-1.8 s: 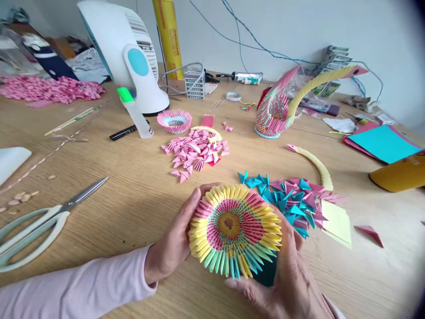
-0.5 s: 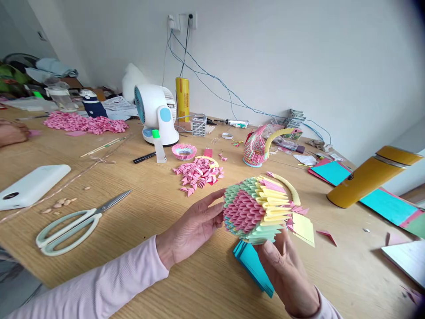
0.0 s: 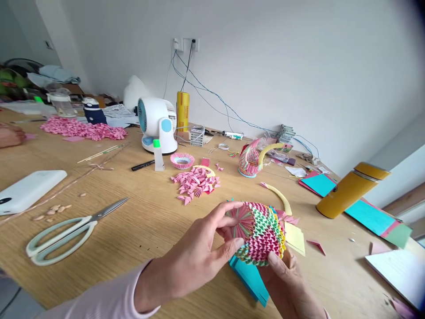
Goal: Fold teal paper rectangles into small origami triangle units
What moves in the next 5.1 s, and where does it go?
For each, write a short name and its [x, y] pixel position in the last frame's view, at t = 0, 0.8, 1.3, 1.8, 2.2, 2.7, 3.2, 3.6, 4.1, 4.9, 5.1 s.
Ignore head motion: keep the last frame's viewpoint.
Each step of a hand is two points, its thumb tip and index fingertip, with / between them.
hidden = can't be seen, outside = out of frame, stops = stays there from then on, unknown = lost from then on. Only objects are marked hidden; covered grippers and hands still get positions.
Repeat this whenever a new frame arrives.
multicolored origami swan body: [258, 233] [262, 242] [255, 249] [252, 250] [252, 244] [241, 243] [231, 245] [231, 244] [231, 243] [225, 233] [226, 233]
left hand: [245, 241]/[247, 208] [246, 234]/[248, 204] [249, 244]/[250, 213] [250, 259]/[243, 218] [246, 262]/[236, 211] [216, 221]/[226, 213] [210, 215]/[226, 214] [212, 218]/[224, 219] [210, 214]/[221, 210] unknown
right hand: [273, 251]/[267, 217] [291, 247]/[272, 228] [286, 257]/[261, 231] [280, 268]/[259, 226] [260, 273]/[261, 220] [235, 273]/[242, 227] [230, 245]/[226, 224] [224, 247]/[223, 223] [224, 248]/[221, 229] [212, 247]/[213, 236] [212, 247]/[212, 237]

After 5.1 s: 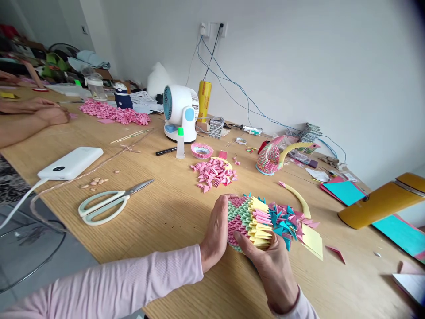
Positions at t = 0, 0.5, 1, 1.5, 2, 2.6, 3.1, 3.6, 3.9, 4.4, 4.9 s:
multicolored origami swan body: [250, 223] [252, 214] [269, 184] [275, 180] [278, 177] [279, 177] [281, 177] [278, 178] [276, 179] [276, 178] [281, 178]
left hand: [226, 200]/[236, 198] [232, 194]/[247, 198] [243, 182]/[247, 180] [248, 193]/[254, 196] [248, 195]/[251, 200] [251, 204]/[252, 204] [252, 209]/[253, 210] [250, 212]/[254, 216] [251, 213]/[255, 217] [251, 213]/[256, 218] [260, 224]/[263, 222]
right hand: [237, 233]/[235, 225] [251, 236]/[254, 210] [278, 200]/[272, 183] [283, 190]/[277, 176] [287, 183]/[286, 168] [281, 184]/[285, 170] [281, 180]/[286, 177] unknown

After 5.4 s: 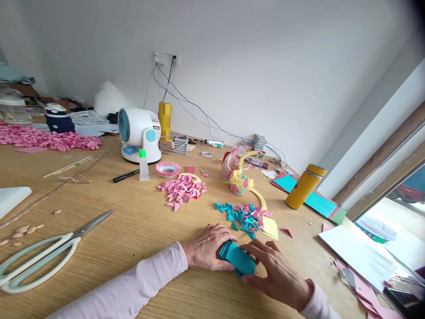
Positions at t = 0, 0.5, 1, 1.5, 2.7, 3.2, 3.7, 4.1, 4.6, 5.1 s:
teal paper rectangle: hidden [239, 256] [240, 256] [240, 258] [239, 234] [237, 239] [237, 238] [237, 240] [238, 243] [241, 244]
left hand: [236, 275]/[241, 243] [235, 277]/[240, 246] [236, 278]/[238, 248] [236, 278]/[239, 249] [235, 233]/[224, 244] [238, 239]/[234, 242] [239, 239]/[238, 243] [237, 241]/[232, 244] [237, 242]/[229, 246] [239, 245]/[227, 251]
right hand: [243, 279]/[239, 254] [243, 276]/[238, 250] [247, 270]/[241, 251] [246, 276]/[242, 253] [246, 235]/[252, 246] [244, 240]/[251, 253] [249, 237]/[248, 249] [247, 240]/[251, 254] [246, 242]/[245, 251] [249, 242]/[247, 239]

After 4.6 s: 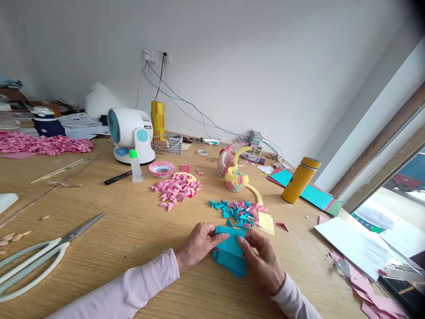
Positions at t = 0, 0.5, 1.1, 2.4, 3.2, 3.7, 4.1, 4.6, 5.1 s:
teal paper rectangle: [230, 240] [234, 241] [246, 224] [236, 239] stops
teal paper rectangle: hidden [226, 250] [226, 249] [227, 259] stops
left hand: [230, 239]/[222, 244] [231, 242]/[220, 249] [231, 244]/[215, 244] [228, 235]/[231, 236] [228, 230]/[229, 233] [234, 239]/[228, 244] [235, 242]/[227, 246] [233, 240]/[232, 241] [232, 239]/[234, 247]
right hand: [239, 239]/[238, 248] [241, 239]/[240, 236] [254, 226]/[256, 227] [246, 236]/[243, 240] [241, 241]/[238, 235] [239, 238]/[237, 234] [238, 239]/[238, 233] [238, 239]/[240, 230] [239, 238]/[240, 229]

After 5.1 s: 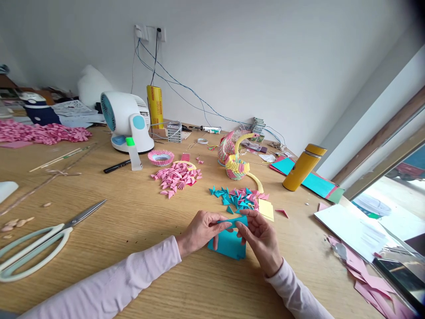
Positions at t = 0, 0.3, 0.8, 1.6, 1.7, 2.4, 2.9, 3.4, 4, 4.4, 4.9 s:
teal paper rectangle: [235, 222] [236, 221] [234, 222] [235, 214] [233, 214] [226, 214] [225, 215] [227, 220] [225, 222] stops
left hand: [232, 224]/[233, 232] [232, 224]/[233, 231] [234, 229]/[233, 236] [228, 216]/[227, 213] [229, 220]/[228, 218] [227, 215]/[223, 222] [227, 216]/[224, 214] [228, 218]/[227, 216] [225, 214]/[228, 216] [227, 216]/[227, 212] [229, 219]/[230, 222]
right hand: [238, 223]/[239, 215] [235, 225]/[235, 230] [234, 226]/[237, 232] [235, 217]/[239, 224] [231, 218]/[238, 226] [228, 216]/[230, 221] [230, 216]/[231, 215] [230, 219]/[230, 219] stops

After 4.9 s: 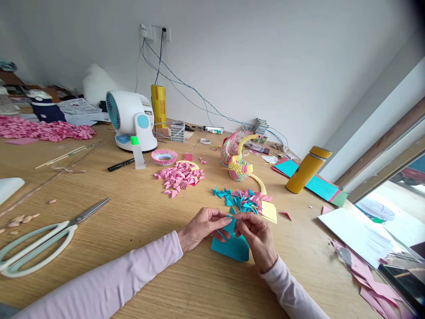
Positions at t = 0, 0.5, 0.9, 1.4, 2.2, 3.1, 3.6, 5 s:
left hand: [233, 221]/[234, 223] [230, 218]/[228, 225] [229, 211]/[227, 226] [233, 222]/[232, 221] [233, 223]/[233, 222] [234, 225]/[230, 229] [235, 224]/[227, 228] [224, 205]/[226, 227]
right hand: [236, 220]/[234, 220] [236, 226]/[231, 218] [237, 223]/[235, 224] [235, 224]/[233, 222] [237, 225]/[234, 226] [236, 227]/[234, 231] [238, 225]/[234, 226] [239, 229]/[231, 227]

